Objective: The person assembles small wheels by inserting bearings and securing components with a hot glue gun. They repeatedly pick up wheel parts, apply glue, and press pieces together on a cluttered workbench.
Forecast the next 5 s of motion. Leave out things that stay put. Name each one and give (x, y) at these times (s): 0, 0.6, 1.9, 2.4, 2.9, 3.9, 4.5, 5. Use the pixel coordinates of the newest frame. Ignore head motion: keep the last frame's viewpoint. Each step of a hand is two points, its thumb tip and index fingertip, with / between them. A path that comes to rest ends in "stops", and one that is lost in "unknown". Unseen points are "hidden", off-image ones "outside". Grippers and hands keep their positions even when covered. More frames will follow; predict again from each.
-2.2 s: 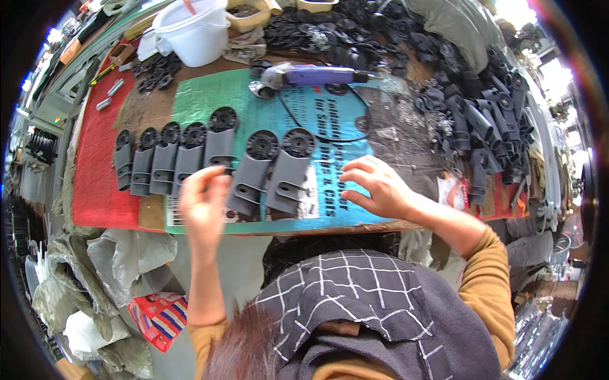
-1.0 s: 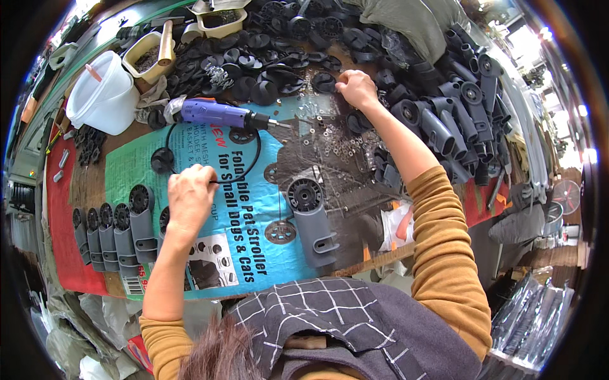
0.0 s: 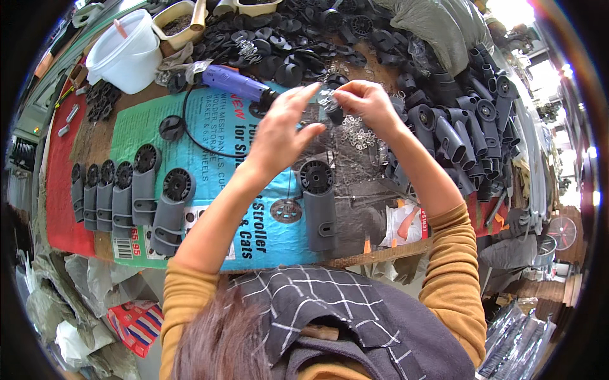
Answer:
grey plastic joint housing with round head: (319, 204) (319, 204) (297, 215) (297, 210) (296, 227) (301, 228) (304, 241) (310, 255)
dark round slotted plastic cap: hidden hidden hidden (371, 37) (312, 175) (300, 189) (304, 215) (309, 230)
small metal coil spring: (328, 99) (307, 107) (301, 185) (301, 185) hidden hidden hidden hidden
left hand: (322, 124)/(315, 84) (293, 97)/(291, 127) (300, 219)/(290, 168) (304, 218)/(290, 164) (307, 195)/(295, 157) (293, 204)/(283, 175) (307, 214)/(288, 198) (311, 239)/(307, 207)
right hand: (335, 96)/(337, 96) (315, 112)/(317, 97) (380, 85)/(388, 78) (378, 40)/(382, 39) (320, 197)/(323, 164) (310, 202)/(304, 179) (306, 231)/(305, 210) (307, 256)/(303, 215)

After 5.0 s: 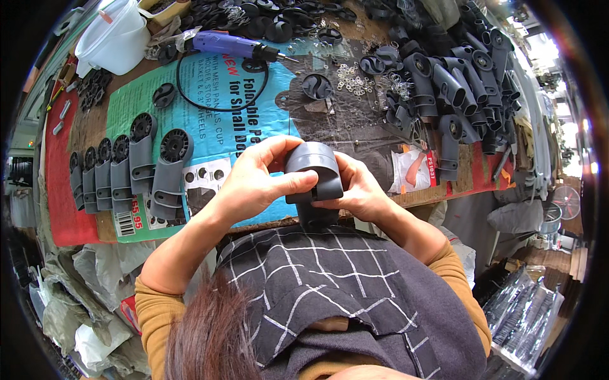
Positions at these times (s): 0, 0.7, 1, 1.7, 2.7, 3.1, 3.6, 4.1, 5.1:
grey plastic joint housing with round head: (316, 198) (301, 179) (304, 180) (300, 180) (303, 177) (302, 176) (307, 175) stops
purple electric screwdriver: (227, 46) (227, 46) (227, 46) (227, 46) (227, 46) (227, 46) (227, 46) (249, 20) (404, 104)
dark round slotted plastic cap: (313, 171) (295, 142) (295, 147) (294, 147) (298, 145) (297, 148) (300, 144) (306, 140) (303, 137)
left hand: (316, 177)/(309, 149) (312, 148)/(294, 123) (313, 157)/(295, 126) (311, 157)/(296, 128) (315, 154)/(299, 126) (316, 152)/(300, 129) (310, 148)/(305, 144) (319, 150)/(310, 146) (317, 148)/(309, 143)
right hand: (314, 200)/(306, 158) (315, 147)/(314, 137) (304, 137)/(300, 141) (341, 90)/(343, 88) (341, 80)/(341, 78) (344, 47)/(347, 47) (298, 125)/(312, 118) (255, 46)/(270, 13) (463, 118)/(414, 66)

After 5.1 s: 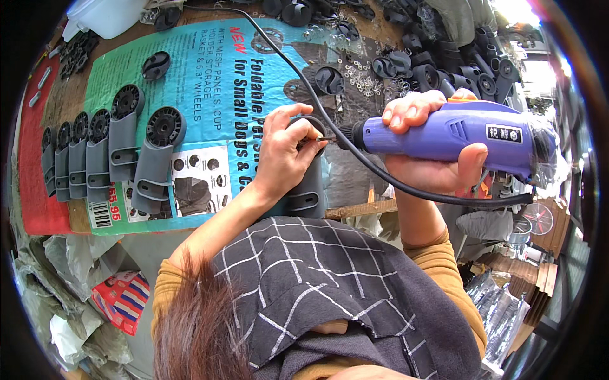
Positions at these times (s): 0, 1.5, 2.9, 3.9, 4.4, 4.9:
grey plastic joint housing with round head: (308, 176) (309, 177) (316, 97) hidden hidden hidden
grey plastic joint housing with round head: (156, 159) (156, 159) (156, 159) (247, 163) (315, 168) (315, 168)
purple electric screwdriver: (447, 136) (420, 142) (253, 20) stops
dark round slotted plastic cap: (308, 131) (308, 134) (290, 63) hidden hidden hidden
small metal coil spring: hidden hidden hidden hidden (331, 59) (324, 128)
left hand: (321, 145)/(314, 139) (318, 143)/(315, 114) (305, 60)/(292, 38) (254, 174)/(226, 106) (332, 79)/(321, 52) (290, 95)/(274, 59)
right hand: (494, 163)/(457, 98) (440, 201)/(409, 90) (313, 102)/(317, 83) (348, 43)/(358, 47) (339, 59)/(342, 63) (331, 128)/(333, 114)

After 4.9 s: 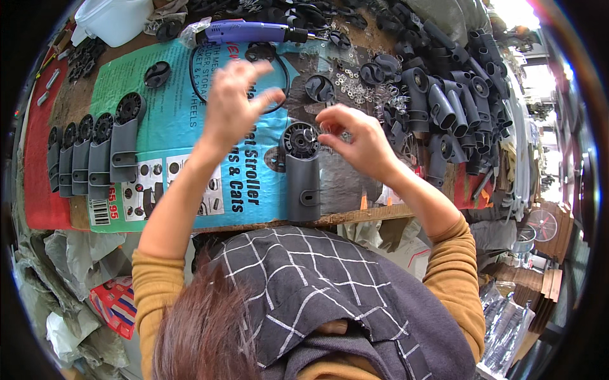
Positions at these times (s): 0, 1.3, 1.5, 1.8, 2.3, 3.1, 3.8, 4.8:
grey plastic joint housing with round head: (303, 171) (303, 171) (303, 171) (303, 171) (301, 176) (301, 179) (314, 213) (300, 186)
dark round slotted plastic cap: hidden (356, 62) (325, 120) (334, 118) (312, 128) (301, 142) (312, 189) (295, 153)
small metal coil spring: (313, 134) (301, 142) (301, 142) hidden hidden hidden hidden hidden
left hand: (281, 103)/(266, 69) (315, 115)/(302, 89) (316, 108)/(313, 92) (313, 132)/(298, 108) (304, 164)/(284, 119) (294, 164)/(283, 138) (315, 197)/(306, 160) (311, 166)/(302, 135)
right hand: (321, 135)/(323, 121) (378, 70)/(374, 51) (346, 106)/(348, 86) (341, 139)/(351, 111) (324, 142)/(322, 117) (306, 161)/(304, 139) (313, 218)/(302, 171) (311, 143)/(305, 150)

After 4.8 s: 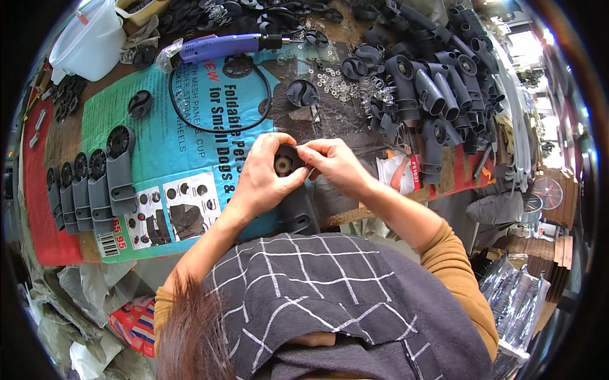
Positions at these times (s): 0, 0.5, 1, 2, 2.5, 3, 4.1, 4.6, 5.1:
grey plastic joint housing with round head: (296, 193) (296, 194) (295, 197) (302, 187) (299, 186) (302, 180) (302, 187) stops
purple electric screwdriver: (222, 47) (222, 47) (222, 47) (222, 47) (222, 47) (211, 51) (413, 123) (391, 158) (367, 155)
dark round slotted plastic cap: (286, 161) (288, 163) (288, 160) (296, 162) (294, 162) (299, 155) stops
left hand: (303, 172)/(290, 143) (304, 174)/(292, 144) (303, 172)/(284, 139) (315, 171)/(295, 140) (312, 166)/(299, 147) (309, 161)/(300, 155) (312, 160)/(304, 153) (309, 161)/(299, 149) (306, 158)/(301, 133)
right hand: (301, 149)/(297, 156) (327, 86)/(330, 86) (292, 162)/(290, 157) (318, 27)/(318, 27) (306, 152)/(312, 150) (230, 61)/(217, 37) (461, 140)/(415, 78) (435, 220)/(399, 97) (377, 218)/(374, 102)

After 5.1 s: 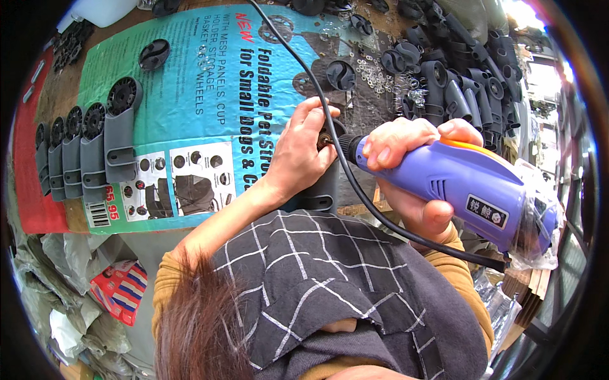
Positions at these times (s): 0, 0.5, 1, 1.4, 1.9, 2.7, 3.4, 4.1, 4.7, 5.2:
grey plastic joint housing with round head: (324, 174) (325, 174) (326, 165) (324, 90) hidden hidden hidden hidden hidden hidden
grey plastic joint housing with round head: (121, 129) (121, 129) (121, 129) (121, 129) (118, 140) (267, 160) (320, 163) (313, 159) (329, 166) (319, 159)
purple electric screwdriver: (449, 179) (432, 157) outside (278, 0) stops
dark round slotted plastic cap: (329, 135) (330, 136) (329, 142) (303, 57) hidden hidden hidden hidden hidden hidden
dark round slotted plastic cap: hidden hidden hidden hidden hidden hidden hidden (407, 12) (350, 105) (371, 125)
left hand: (334, 143)/(334, 116) (330, 141)/(335, 116) (329, 138)/(330, 119) (317, 51)/(306, 31) (152, 102)/(139, 87) (278, 176)/(249, 124) (333, 154)/(301, 101) (325, 166)/(302, 110) (343, 119)/(330, 85) (320, 156)/(302, 100)
right hand: (435, 235)/(447, 120) (429, 231)/(416, 99) (262, 6)/outside (321, 100)/(328, 79) (519, 59)/(523, 58) (161, 69)/(175, 60) (329, 128)/(329, 115) (412, 17)/(413, 10) (364, 121)/(372, 78) (369, 141)/(381, 120)

